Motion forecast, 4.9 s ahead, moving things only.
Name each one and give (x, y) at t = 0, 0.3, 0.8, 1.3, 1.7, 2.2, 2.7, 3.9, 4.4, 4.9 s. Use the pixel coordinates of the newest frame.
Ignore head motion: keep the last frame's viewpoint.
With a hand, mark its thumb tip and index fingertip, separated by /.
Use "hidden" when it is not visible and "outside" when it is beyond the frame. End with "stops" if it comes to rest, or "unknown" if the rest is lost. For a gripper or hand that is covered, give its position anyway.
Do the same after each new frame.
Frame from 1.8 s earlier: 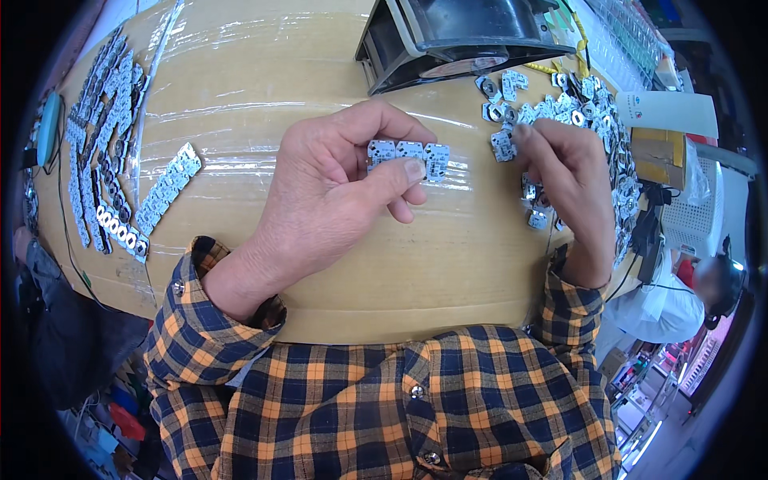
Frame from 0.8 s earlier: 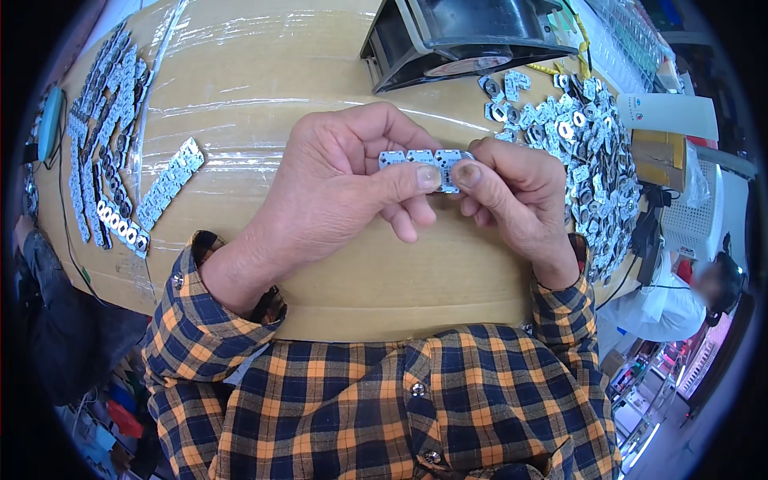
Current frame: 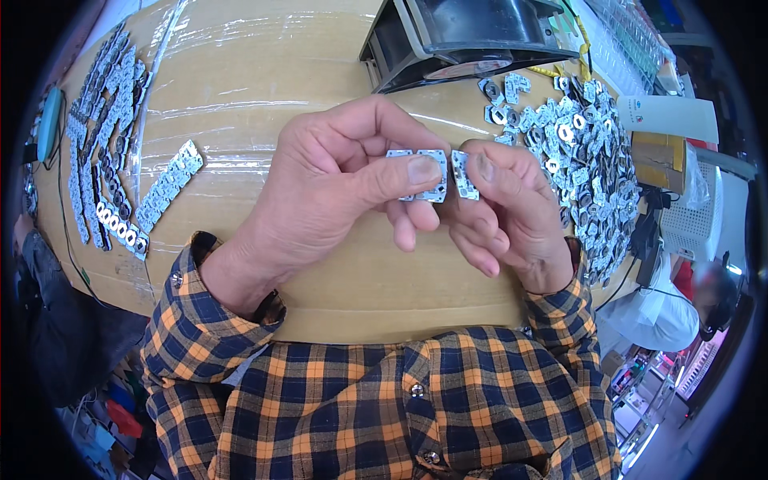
short blue circuit board strip: (418, 172) (412, 154) (405, 147) (417, 150) (430, 162) (432, 170) (428, 167) (431, 163) (433, 167) (426, 167)
small blue circuit board: (464, 175) (451, 161) (445, 166) (479, 124) (479, 124) (479, 124) (479, 124) (479, 124) hidden hidden
small blue circuit board: hidden hidden hidden hidden hidden hidden (463, 175) (457, 166) (479, 143) hidden
left hand: (429, 167)/(435, 155) (421, 167)/(435, 137) (408, 157)/(423, 131) (415, 165)/(423, 139) (429, 169)/(431, 148) (428, 176)/(431, 155) (431, 173)/(441, 159) (427, 172)/(440, 151) (429, 179)/(437, 162) (429, 183)/(442, 166)
right hand: (473, 162)/(465, 201) (471, 142)/(464, 183) (460, 152)/(460, 193) (496, 129)/(511, 151) (465, 166)/(454, 190) (471, 167)/(461, 188) (480, 152)/(459, 198) (473, 142)/(465, 188) (490, 135)/(503, 160) (497, 131)/(490, 157)

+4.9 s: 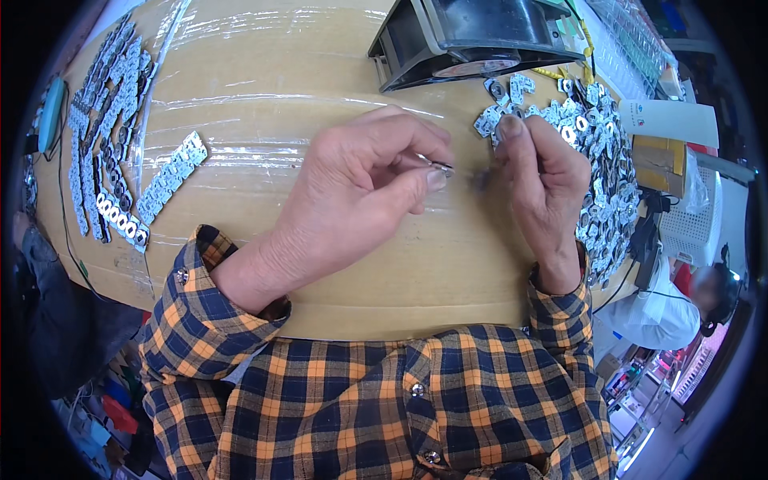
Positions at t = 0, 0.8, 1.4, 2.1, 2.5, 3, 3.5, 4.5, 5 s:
short blue circuit board strip: (436, 163) (462, 170) (486, 160) (460, 165) hidden hidden hidden hidden hidden
long blue circuit board strip: (172, 176) (172, 176) (172, 176) (172, 176) (172, 176) (259, 167) (311, 220) (345, 300) (357, 205)
silver coin battery: hidden hidden hidden hidden (468, 163) (463, 160) (429, 245) hidden hidden
left hand: (437, 179)/(451, 163) (449, 166)/(451, 166) (466, 177)/(460, 162) (449, 178)/(441, 168) (273, 159)/(266, 131) (227, 157)/(214, 148) (246, 286)/(252, 265) (380, 325)/(373, 300) (397, 244)/(397, 212)
right hand: (506, 130)/(497, 156) (485, 138)/(474, 193) (506, 139)/(499, 185) (528, 122)/(513, 158) (499, 129)/(488, 161) (481, 153)/(466, 183) (448, 248)/(419, 260) (423, 309)/(422, 310) (465, 209)/(444, 234)

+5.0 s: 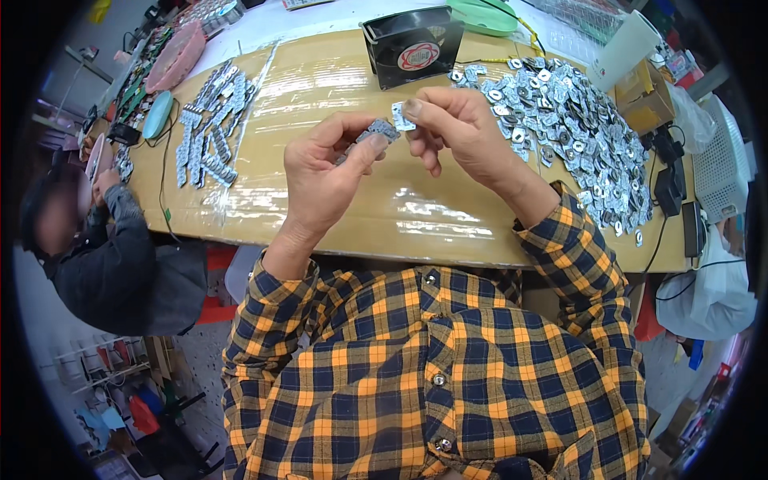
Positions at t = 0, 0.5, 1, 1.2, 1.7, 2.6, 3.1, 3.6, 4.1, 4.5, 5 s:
long blue circuit board strip: (366, 139) (421, 120) (425, 146) (428, 148) (424, 141) (441, 153) (407, 151) (414, 160) (414, 149) (419, 139) (418, 147)
small blue circuit board: (403, 116) (436, 105) (436, 123) (436, 122) (432, 118) (435, 120) hidden hidden hidden hidden hidden
left hand: (381, 140)/(380, 126) (403, 110)/(410, 95) (406, 126)/(407, 105) (406, 128)/(407, 111) (402, 123)/(403, 106) (413, 134)/(415, 118) (403, 121)/(408, 120) (409, 121)/(409, 124) (402, 124)/(404, 112) (397, 120)/(396, 108) (400, 120)/(402, 110)
right hand: (408, 107)/(411, 136) (441, 96)/(442, 123) (442, 115)/(442, 134) (442, 112)/(441, 133) (436, 107)/(439, 129) (440, 105)/(452, 123) (446, 105)/(457, 125) (428, 121)/(437, 135) (433, 104)/(429, 130) stops

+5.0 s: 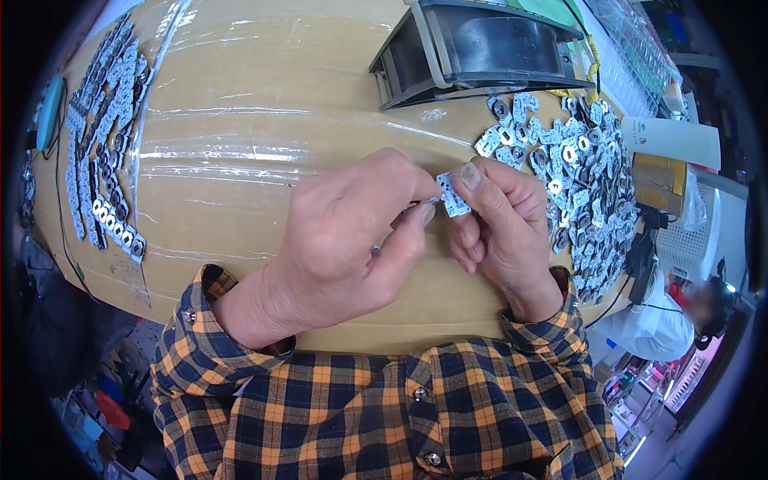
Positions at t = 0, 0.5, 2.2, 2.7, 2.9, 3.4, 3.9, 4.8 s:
long blue circuit board strip: (418, 205) (405, 201) (413, 178) (406, 181) (417, 189) (415, 199) (424, 211) (404, 174)
small blue circuit board: hidden hidden (461, 191) (479, 169) (472, 173) (472, 173) (472, 173) hidden
small blue circuit board: hidden hidden hidden hidden hidden hidden (468, 213) (454, 198)
silver coin battery: hidden (471, 184) hidden hidden hidden (463, 202) hidden hidden
left hand: (417, 200)/(427, 189) (424, 198)/(437, 186) (408, 190)/(424, 171) (423, 195)/(428, 177) (421, 197)/(436, 186) (426, 211)/(437, 191) (435, 214)/(434, 208) (400, 182)/(404, 167)
right hand: (464, 169)/(457, 215) (485, 176)/(482, 205) (472, 174)/(470, 218) (499, 157)/(514, 182) (489, 182)/(484, 208) (471, 198)/(460, 223) (476, 195)/(464, 235) (466, 183)/(453, 221)

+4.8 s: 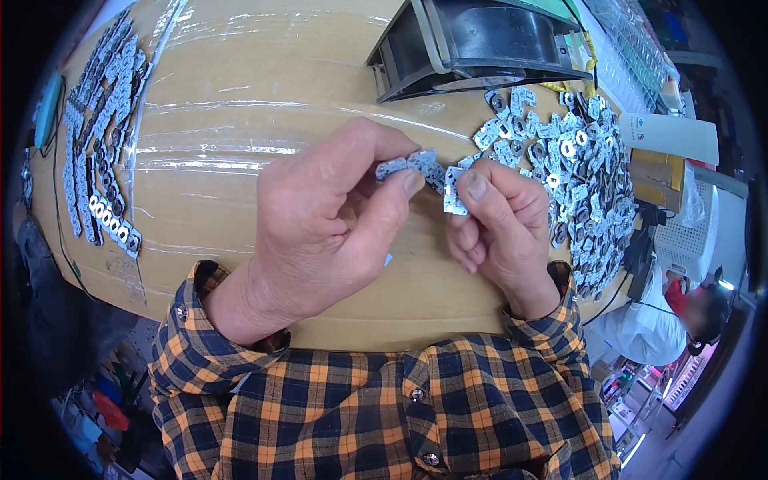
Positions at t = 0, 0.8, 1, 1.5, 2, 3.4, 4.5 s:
long blue circuit board strip: (406, 166) (435, 189) (435, 203) (439, 188) (431, 186) (417, 161) (391, 174)
small blue circuit board: (456, 191) (469, 145) (469, 145) (469, 145) (469, 145) hidden hidden
small blue circuit board: hidden hidden hidden (468, 187) (456, 197) (441, 172) (441, 159)
left hand: (401, 174)/(405, 159) (428, 197)/(440, 176) (427, 206)/(436, 194) (430, 200)/(441, 186) (418, 196)/(431, 174) (403, 169)/(407, 158) (412, 182)/(407, 177)
right hand: (468, 176)/(455, 215) (479, 187)/(469, 215) (460, 199)/(461, 223) (487, 172)/(472, 216) (471, 181)/(461, 225) (456, 156)/(450, 201) (458, 153)/(446, 192)

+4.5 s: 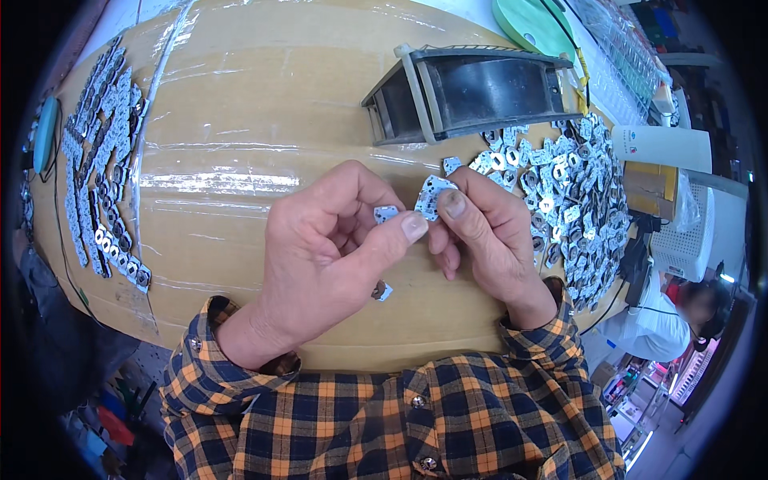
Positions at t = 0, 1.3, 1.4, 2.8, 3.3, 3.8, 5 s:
long blue circuit board strip: (386, 216) (387, 219) (386, 218) (364, 250) (374, 237) stops
small blue circuit board: (433, 198) (426, 230) (425, 229) (427, 234) (442, 224) stops
left hand: (407, 224)/(401, 218) (421, 251)/(423, 202) (420, 252)/(423, 202) (416, 246)/(400, 264) (421, 233)/(431, 213) (418, 227)/(429, 214) (417, 226)/(429, 212)
right hand: (449, 193)/(439, 227) (459, 236)/(455, 200) (459, 236)/(456, 200) (446, 239)/(444, 246) (465, 212)/(461, 235) (460, 217)/(463, 243) (446, 215)/(447, 238)

